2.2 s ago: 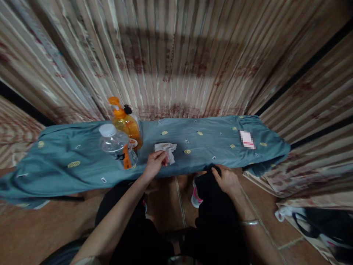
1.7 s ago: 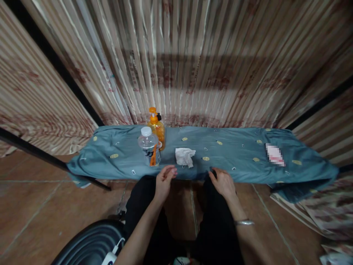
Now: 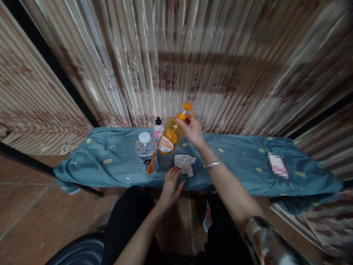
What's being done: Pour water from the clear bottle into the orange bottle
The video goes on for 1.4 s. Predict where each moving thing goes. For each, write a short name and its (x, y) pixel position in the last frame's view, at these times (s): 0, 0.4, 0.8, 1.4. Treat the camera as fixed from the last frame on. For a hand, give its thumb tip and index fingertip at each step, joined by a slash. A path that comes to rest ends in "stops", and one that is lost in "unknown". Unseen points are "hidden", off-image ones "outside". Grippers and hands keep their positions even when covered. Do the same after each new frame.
orange soap bottle: (171, 136) (214, 141) (232, 137) (230, 138)
orange pump with tube: (184, 114) (238, 118) (267, 117) (262, 119)
small white cloth: (185, 163) (185, 160) (202, 159) (199, 161)
left hand: (184, 180)/(185, 170) (193, 165)/(191, 158) (199, 163)/(197, 154) (192, 157)/(190, 153)
right hand: (176, 119)/(178, 118) (228, 124)/(229, 121) (253, 123)/(255, 120) (251, 125)/(253, 121)

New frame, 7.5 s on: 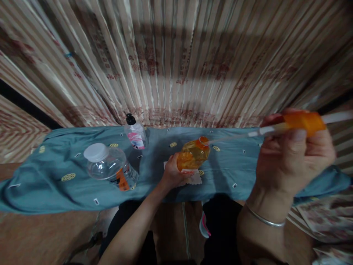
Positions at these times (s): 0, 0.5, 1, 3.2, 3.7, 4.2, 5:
orange soap bottle: (193, 155) (186, 152) (179, 150) hidden (183, 152) (182, 159) (182, 159)
orange pump with tube: (303, 123) outside (280, 128) (202, 149) stops
right hand: (277, 128)/(281, 117) outside (264, 127)/(279, 120) (112, 205)/(131, 164) (140, 208)/(152, 173) (97, 161)/(110, 141) (86, 158)/(98, 150)

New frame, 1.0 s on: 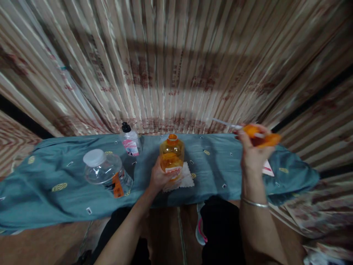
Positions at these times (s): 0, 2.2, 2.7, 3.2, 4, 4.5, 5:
orange pump with tube: (254, 132) (194, 153) stops
white bottle cap: (94, 158) (94, 158) (94, 158) (94, 158) (94, 156) (91, 150) (202, 179)
right hand: (239, 132)/(250, 126) (108, 210)/(127, 169) (135, 211)/(146, 177) (97, 166)/(108, 147) (85, 164)/(95, 157) (91, 156)/(87, 151) (196, 182)/(198, 177)

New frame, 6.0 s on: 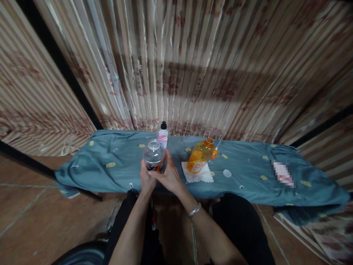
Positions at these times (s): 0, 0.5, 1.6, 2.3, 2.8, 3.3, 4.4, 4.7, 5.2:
clear plastic water bottle: (154, 158) (164, 157) (166, 152) (166, 151) (164, 151) (170, 155) (169, 159) (169, 160) (174, 160)
left hand: (161, 167)/(150, 158) (156, 164)/(149, 155) (157, 159)/(170, 156) (157, 159)/(169, 156) (155, 159)/(166, 157) (158, 162)/(167, 160) unknown
right hand: (149, 174)/(165, 150) (154, 160)/(169, 142) unknown

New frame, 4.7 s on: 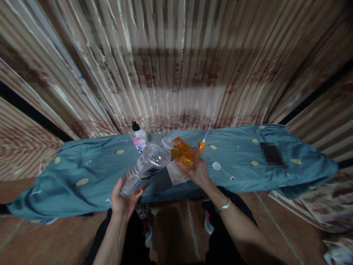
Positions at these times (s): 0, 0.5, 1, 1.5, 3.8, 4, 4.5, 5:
clear plastic water bottle: (147, 167) (153, 166) (158, 157) (168, 167) hidden (145, 160) stops
orange soap bottle: (184, 152) (188, 155) (191, 149) (192, 143) (185, 152) stops
left hand: (125, 178)/(131, 174) (133, 178)/(135, 169) (138, 164)/(139, 158) (148, 174)/(150, 171) unknown
right hand: (177, 162)/(183, 148) (182, 165)/(187, 149) (184, 159)/(190, 144) (186, 156)/(192, 142) (179, 163)/(187, 146) (178, 162)/(186, 147) (177, 165)/(185, 145) (176, 164)/(182, 142)

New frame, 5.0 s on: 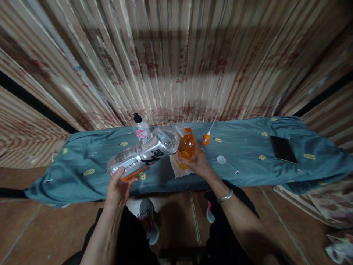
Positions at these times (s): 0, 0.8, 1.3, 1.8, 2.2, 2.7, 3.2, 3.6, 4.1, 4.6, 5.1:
clear plastic water bottle: (145, 153) (141, 153) (139, 153) (139, 153) (138, 154) (138, 153) (139, 152) (140, 151) stops
left hand: (125, 167)/(125, 158) (122, 165)/(121, 159) (117, 167)/(119, 160) (118, 167)/(118, 161) (117, 166)/(117, 160) (117, 166)/(117, 158) (121, 165)/(118, 155) (124, 163)/(121, 155) (126, 162)/(120, 151) (126, 163)/(124, 156) (126, 163)/(122, 151)

